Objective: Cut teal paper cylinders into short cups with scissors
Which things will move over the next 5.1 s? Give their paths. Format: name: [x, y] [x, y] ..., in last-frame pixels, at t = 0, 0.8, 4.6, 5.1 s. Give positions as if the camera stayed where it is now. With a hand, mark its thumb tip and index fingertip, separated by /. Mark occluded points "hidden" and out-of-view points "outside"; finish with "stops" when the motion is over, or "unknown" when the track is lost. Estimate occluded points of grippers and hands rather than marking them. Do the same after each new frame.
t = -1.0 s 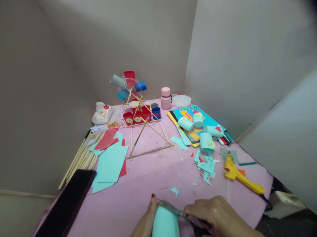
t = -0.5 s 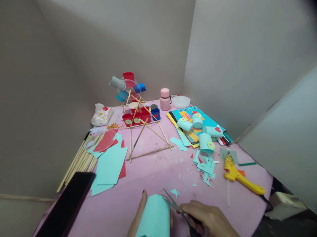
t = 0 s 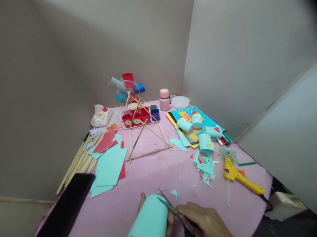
black-handled scissors: [178, 213] [177, 215] [200, 176] [200, 176]
right hand: [179, 229]/[177, 226] [180, 228]/[176, 227] [203, 137]/[201, 142] [202, 138]/[200, 139]

